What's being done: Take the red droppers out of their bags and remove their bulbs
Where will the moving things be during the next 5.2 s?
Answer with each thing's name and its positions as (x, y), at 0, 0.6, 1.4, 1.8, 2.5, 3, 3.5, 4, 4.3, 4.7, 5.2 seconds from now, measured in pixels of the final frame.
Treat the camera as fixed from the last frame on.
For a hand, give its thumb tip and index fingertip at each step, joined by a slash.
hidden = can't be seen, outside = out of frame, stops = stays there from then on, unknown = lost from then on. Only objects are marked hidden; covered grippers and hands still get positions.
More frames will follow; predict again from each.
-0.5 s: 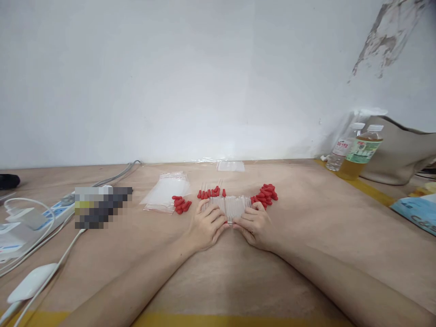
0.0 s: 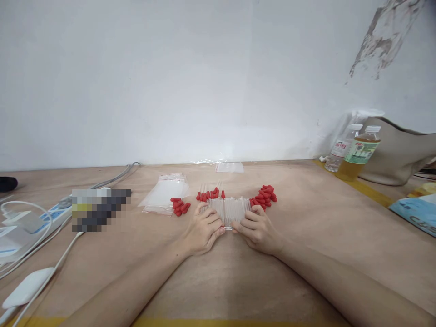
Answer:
red dropper bulb: (223, 228) (186, 192) hidden hidden hidden hidden hidden hidden hidden hidden hidden
clear dropper tube: (230, 228) (240, 200) hidden hidden hidden hidden hidden hidden hidden hidden hidden
red dropper bulb: (198, 196) (198, 196) (198, 196) (198, 196) (198, 196) (206, 202) (215, 209) (225, 217) (225, 221) (223, 224) (188, 192)
clear dropper tube: hidden hidden hidden hidden hidden (200, 180) (229, 207) (233, 217) (231, 221) (230, 224) (237, 200)
left hand: (224, 228)/(221, 231) (184, 197)/(190, 191) (179, 196)/(179, 197) (171, 193)/(175, 192) (199, 191)/(193, 194) (200, 186)/(195, 188) (215, 211)/(215, 208) (224, 219)/(227, 215) (225, 221)/(226, 220) (222, 224)/(222, 226) (187, 196)/(192, 192)
right hand: (237, 228)/(233, 226) (251, 207)/(244, 200) (238, 220)/(237, 211) (236, 223)/(236, 211) (242, 215)/(240, 210) (252, 205)/(249, 204) (242, 216)/(238, 201) (236, 219)/(232, 214) (236, 221)/(236, 221) (240, 222)/(236, 223) (246, 207)/(239, 201)

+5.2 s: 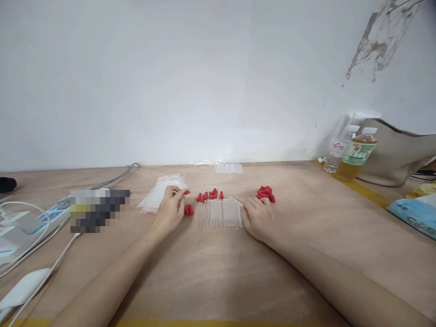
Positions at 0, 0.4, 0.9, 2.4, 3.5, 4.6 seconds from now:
red dropper bulb: (187, 193) (179, 199) hidden hidden hidden hidden
clear dropper tube: (236, 201) (239, 210) hidden hidden hidden hidden
red dropper bulb: (199, 197) (199, 197) (199, 197) (222, 220) (212, 220) hidden
clear dropper tube: (202, 187) (202, 187) (202, 187) (231, 220) (231, 220) hidden
left hand: (185, 196)/(190, 192) (181, 200)/(178, 200) (193, 195)/(190, 198) (222, 222)/(223, 220) (212, 221)/(210, 226) (177, 196)/(173, 194)
right hand: (244, 208)/(238, 202) (239, 209)/(237, 208) (230, 225)/(231, 211) (232, 220)/(228, 218) (243, 219)/(234, 220) (230, 219)/(230, 211)

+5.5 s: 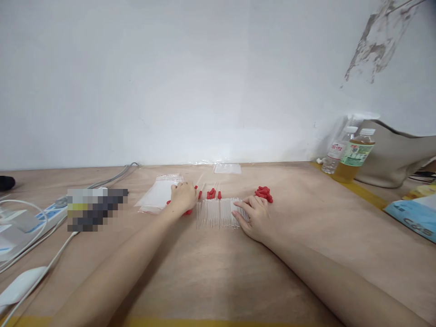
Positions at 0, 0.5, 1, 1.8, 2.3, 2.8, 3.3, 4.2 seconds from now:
red dropper bulb: (210, 207) (214, 214) (218, 222) (215, 228) (170, 193) (179, 198) hidden hidden
clear dropper tube: (201, 179) (227, 214) (224, 222) (224, 228) (236, 199) hidden hidden hidden
red dropper bulb: (200, 195) (200, 195) (200, 195) (200, 195) (200, 195) (200, 195) (200, 195) (208, 208)
clear dropper tube: hidden (199, 186) (199, 186) (199, 186) (199, 186) (199, 186) (199, 186) (222, 203)
left hand: (197, 190)/(193, 192) (210, 216)/(208, 217) (218, 222)/(219, 221) (211, 225)/(211, 230) (175, 192)/(178, 189) (179, 201)/(182, 198) (178, 194)/(178, 196) (208, 211)/(205, 210)
right hand: (235, 211)/(235, 204) (231, 216)/(228, 209) (228, 223)/(228, 223) (238, 225)/(230, 225) (244, 206)/(238, 202) (216, 212)/(220, 211) (228, 216)/(230, 212) (231, 215)/(233, 196)

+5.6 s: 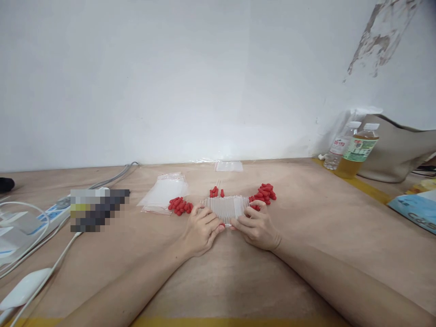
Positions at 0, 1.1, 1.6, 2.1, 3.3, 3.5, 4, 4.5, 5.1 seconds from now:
red dropper bulb: (222, 225) (187, 203) hidden hidden hidden hidden hidden hidden hidden
clear dropper tube: (229, 225) (239, 200) hidden hidden hidden hidden hidden hidden hidden
red dropper bulb: (211, 193) (211, 193) (211, 193) (211, 193) (217, 215) (217, 218) (221, 217) (221, 223) (220, 219)
clear dropper tube: hidden hidden hidden hidden (229, 211) (231, 216) (228, 218) (227, 223) (228, 219)
left hand: (222, 226)/(221, 230) (190, 202)/(189, 202) (197, 207)/(194, 204) (199, 198)/(195, 196) (210, 221)/(211, 219) (210, 221)/(213, 218) (220, 218)/(222, 217) (221, 222)/(216, 228) (221, 223)/(223, 220)
right hand: (234, 224)/(233, 224) (240, 200)/(237, 202) (225, 216)/(229, 210) (230, 214)/(231, 208) (230, 217)/(227, 205) (231, 215)/(228, 210) (228, 218)/(228, 219) (230, 224)/(230, 224) (230, 222)/(231, 223)

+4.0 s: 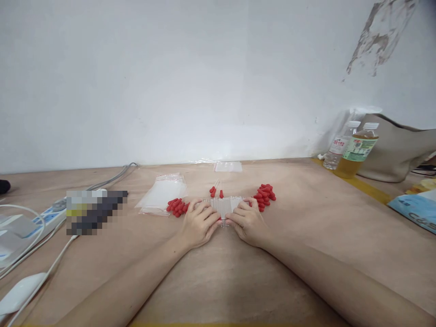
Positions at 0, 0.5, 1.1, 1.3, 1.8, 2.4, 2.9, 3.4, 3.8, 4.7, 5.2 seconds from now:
red dropper bulb: (220, 219) (220, 225) (219, 221) (221, 223) (218, 225) (190, 195) hidden hidden hidden hidden hidden
clear dropper tube: (227, 219) (226, 225) (227, 221) (226, 223) (224, 225) (234, 198) (235, 205) hidden hidden hidden hidden
red dropper bulb: (213, 189) (213, 189) (213, 189) (213, 189) (213, 189) (213, 189) (213, 189) (213, 189) (213, 189) (205, 184) (216, 217)
clear dropper tube: hidden hidden hidden hidden hidden hidden hidden hidden hidden (214, 176) (226, 218)
left hand: (219, 220)/(221, 218) (220, 224)/(215, 230) (220, 225)/(222, 222) (221, 223)/(222, 222) (218, 223)/(215, 230) (187, 198)/(193, 200) (175, 194)/(174, 200) (167, 184)/(171, 194) (200, 188)/(198, 188) (206, 186)/(205, 185) (215, 219)/(219, 216)
right hand: (228, 220)/(227, 220) (230, 226)/(230, 225) (230, 223)/(230, 224) (228, 224)/(228, 229) (230, 226)/(228, 225) (243, 204)/(235, 199) (236, 205)/(234, 209) (223, 225)/(224, 212) (223, 226)/(225, 209) (231, 232)/(233, 200) (229, 220)/(226, 214)

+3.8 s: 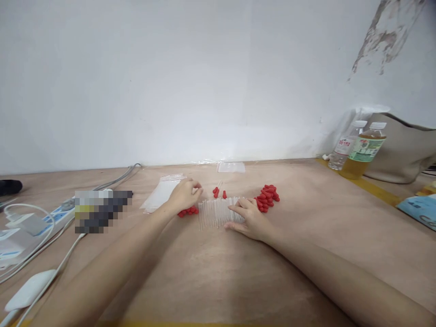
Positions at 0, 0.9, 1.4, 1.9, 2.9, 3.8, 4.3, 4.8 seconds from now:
red dropper bulb: (216, 190) (208, 184) (219, 218) (223, 225) (195, 202) hidden hidden hidden
clear dropper tube: hidden (218, 177) (230, 219) (229, 224) (233, 209) hidden hidden hidden
dropper with red bulb: (216, 194) (216, 194) (216, 194) (216, 194) (216, 194) (216, 194) (216, 194) (216, 183)
left hand: (203, 189)/(201, 189) (209, 187)/(208, 185) (218, 220)/(222, 216) (225, 227)/(222, 227) (194, 206)/(199, 202) (169, 191)/(174, 193) (207, 196)/(203, 198) (218, 189)/(212, 193)
right hand: (227, 227)/(228, 210) (234, 233)/(237, 201) (233, 221)/(230, 215) (231, 226)/(230, 226) (241, 212)/(236, 208) (221, 222)/(225, 213) (242, 211)/(242, 211) (242, 211)/(240, 211)

